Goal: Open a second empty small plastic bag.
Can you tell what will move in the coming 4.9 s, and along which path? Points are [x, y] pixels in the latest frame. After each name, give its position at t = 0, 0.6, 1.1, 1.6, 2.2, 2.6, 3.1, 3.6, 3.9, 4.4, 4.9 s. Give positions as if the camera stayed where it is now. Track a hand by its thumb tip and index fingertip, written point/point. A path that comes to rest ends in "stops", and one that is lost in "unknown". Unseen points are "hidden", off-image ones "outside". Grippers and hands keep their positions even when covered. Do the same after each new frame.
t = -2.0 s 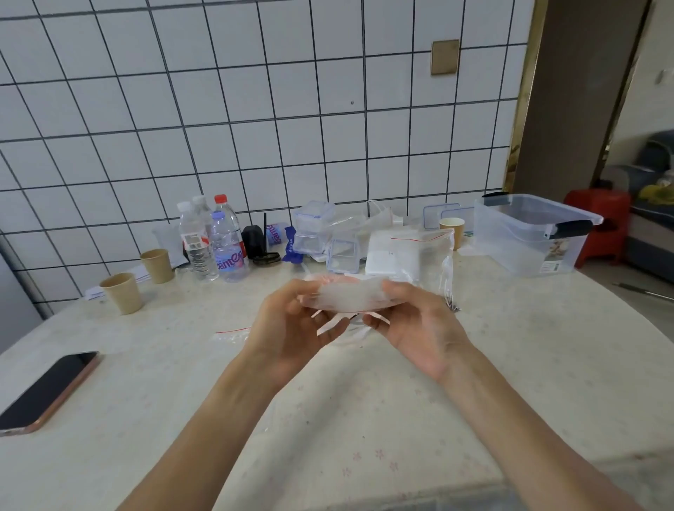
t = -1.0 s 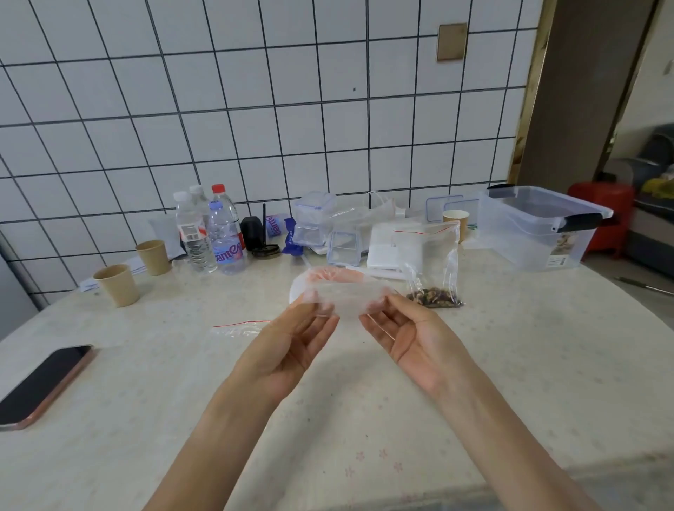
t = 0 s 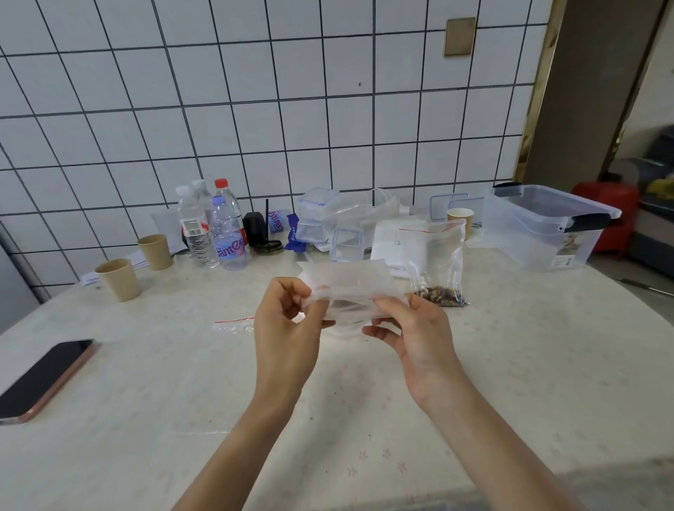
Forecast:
small clear zip bag: [350, 289] [350, 303] [357, 315] [352, 314] [362, 332] [350, 339] [351, 366] [345, 381] stops
white and pink plastic bag of mixed nuts: [345, 308] [345, 308] [345, 308] [345, 308] [345, 308] [345, 308] [345, 308] [345, 308] [345, 308] [345, 308] [337, 282]
left hand: [322, 294]/[312, 297] [320, 311]/[322, 298] [320, 305]/[326, 309] [340, 311]/[317, 327] [332, 332]/[345, 334] [313, 338]/[341, 318] [342, 383]/[343, 350] [341, 395]/[336, 362] [342, 390]/[331, 369] [303, 323]/[298, 329] [315, 288]/[312, 288]
right hand: [372, 300]/[372, 305] [386, 310]/[379, 301] [388, 296]/[370, 292] [371, 311]/[369, 310] [390, 315]/[390, 316] [381, 328]/[359, 319] [370, 364]/[353, 348] [354, 379]/[347, 359] [355, 387]/[356, 373] [379, 323]/[388, 322] [365, 304]/[377, 302]

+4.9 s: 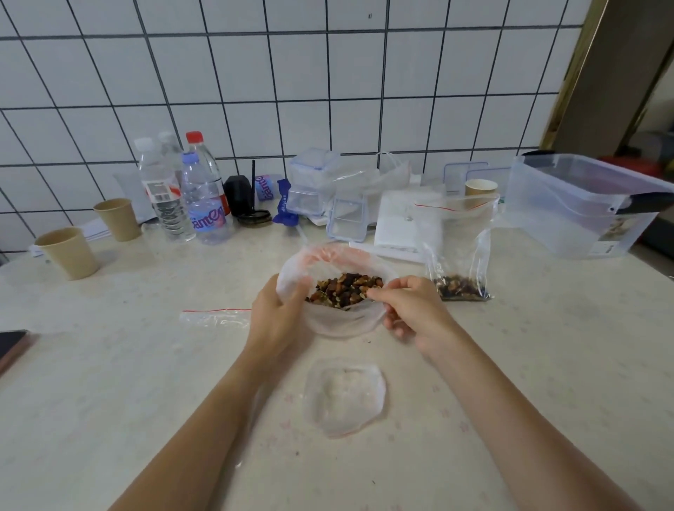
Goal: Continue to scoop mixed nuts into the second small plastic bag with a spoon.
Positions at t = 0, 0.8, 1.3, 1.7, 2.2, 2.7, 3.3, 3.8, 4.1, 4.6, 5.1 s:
small clear zip bag: [345, 396] [345, 396] [345, 396] [345, 396] [345, 396] [345, 396] [344, 356] [355, 347] stops
metal spoon: [366, 300] [382, 280] [366, 285] [366, 288] [377, 274] [395, 272] [377, 314] [378, 322] [387, 295] [384, 282] [363, 292]
left hand: [307, 275]/[304, 274] [304, 287]/[313, 266] [310, 285]/[321, 265] [306, 281]/[313, 260] [318, 275]/[296, 252] [351, 365]/[336, 348] [335, 337]/[336, 341] [345, 312]/[351, 314] [346, 310]/[345, 310] [317, 261]/[296, 255] [314, 263]/[324, 257]
right hand: [369, 296]/[384, 294] [394, 259]/[383, 281] [382, 272]/[364, 285] [380, 284]/[366, 287] [405, 261]/[384, 273] [422, 246]/[405, 265] [387, 259]/[388, 303] [371, 281]/[378, 319] [412, 236]/[406, 280] [402, 251]/[389, 278] [374, 282]/[360, 288]

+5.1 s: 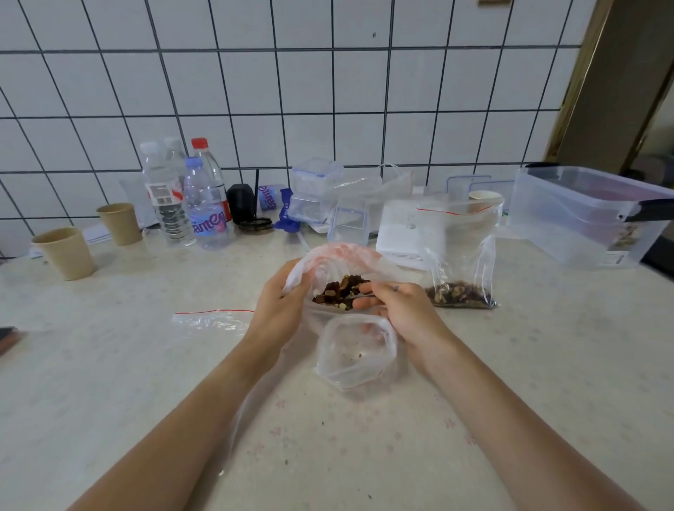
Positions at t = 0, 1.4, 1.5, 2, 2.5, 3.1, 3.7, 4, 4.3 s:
metal spoon: [363, 295] [400, 280] [396, 294] [384, 316] [388, 274] [372, 296] [359, 298] [364, 296] [369, 288]
left hand: [312, 263]/[322, 257] [344, 306]/[327, 311] [348, 326]/[334, 324] [331, 315]/[330, 315] [319, 286]/[310, 294] [304, 304]/[299, 299] [312, 298]/[306, 282] [314, 297]/[305, 281] [312, 283]/[297, 272]
right hand: [375, 285]/[360, 291] [425, 245]/[411, 269] [418, 252]/[408, 282] [396, 271]/[389, 311] [421, 242]/[403, 266] [390, 265]/[378, 290] [378, 279]/[363, 295] [382, 281]/[361, 295] [394, 275]/[371, 288]

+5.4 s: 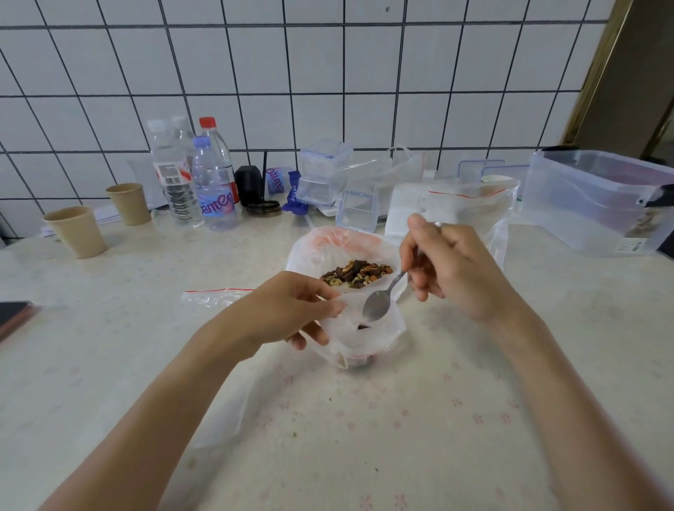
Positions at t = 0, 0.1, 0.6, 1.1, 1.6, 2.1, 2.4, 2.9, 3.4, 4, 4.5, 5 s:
metal spoon: [395, 282] [391, 288] [398, 266] [388, 265] [365, 277] [372, 277] [379, 271] [394, 248] [387, 283] [377, 286] [403, 255] [381, 276]
left hand: [344, 302]/[345, 307] [338, 300]/[336, 307] [341, 279]/[329, 283] [315, 258]/[291, 252] [312, 263]/[314, 273] [323, 257]/[327, 259] [310, 256]/[315, 252] [315, 250]/[300, 250] [339, 302]/[337, 303] [336, 296]/[339, 302] [329, 268]/[317, 278] [331, 289]/[309, 265]
right hand: [412, 215]/[407, 268] [394, 231]/[398, 284] [435, 211]/[419, 251] [420, 230]/[399, 257] [381, 263]/[367, 272] [391, 263]/[370, 273] [405, 261]/[382, 270] [437, 226]/[411, 244] [409, 228]/[399, 267] [401, 220]/[395, 276] [447, 223]/[423, 247] [400, 239]/[390, 273]

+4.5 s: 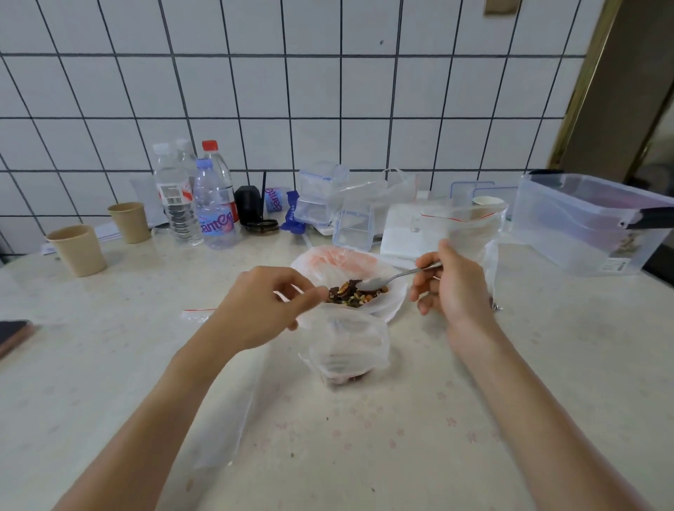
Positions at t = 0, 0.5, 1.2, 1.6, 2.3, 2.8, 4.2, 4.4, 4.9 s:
metal spoon: [398, 275] [377, 295] [369, 298] [374, 295] [394, 271] [387, 311] [391, 282] [387, 287] [376, 290]
left hand: [327, 287]/[315, 297] [328, 307]/[307, 283] [314, 278]/[316, 286] [310, 276]/[320, 275] [312, 267]/[301, 263] [336, 321]/[329, 321] [315, 291]/[310, 286] [317, 290]/[312, 286] [313, 280]/[314, 280]
right hand: [440, 244]/[417, 267] [395, 259]/[385, 292] [382, 283]/[363, 296] [392, 284]/[372, 293] [429, 242]/[406, 267] [390, 248]/[396, 301] [410, 246]/[390, 281] [400, 253]/[382, 285] [398, 254]/[385, 285]

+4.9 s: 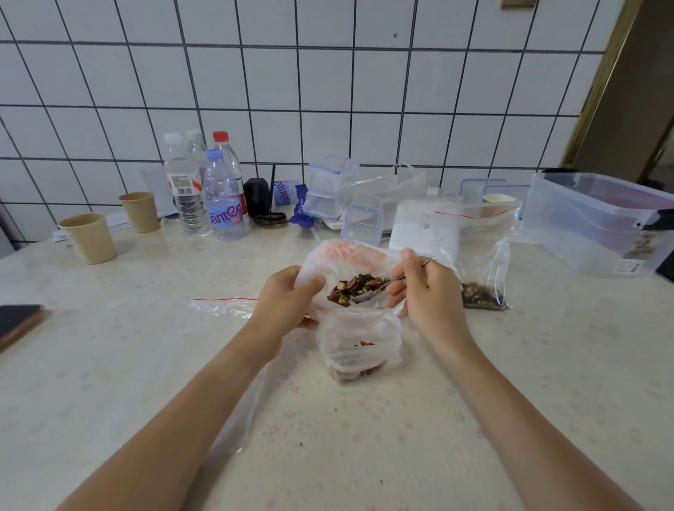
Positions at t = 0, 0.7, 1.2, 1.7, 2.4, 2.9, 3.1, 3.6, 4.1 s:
metal spoon: [385, 286] [383, 289] [380, 290] [392, 272] [390, 297] [396, 288] [405, 265] [397, 274] [401, 282]
left hand: [322, 274]/[323, 274] [322, 271]/[328, 275] [316, 271]/[322, 268] [319, 264]/[288, 252] [349, 308]/[344, 316] [343, 310]/[338, 319] [333, 285]/[318, 302] [331, 266]/[311, 268] [320, 275]/[331, 273]
right hand: [408, 250]/[395, 280] [399, 264]/[386, 289] [391, 276]/[377, 285] [423, 254]/[403, 270] [408, 233]/[400, 281] [422, 227]/[409, 274] [449, 225]/[425, 257] [410, 250]/[402, 273] [425, 252]/[407, 277]

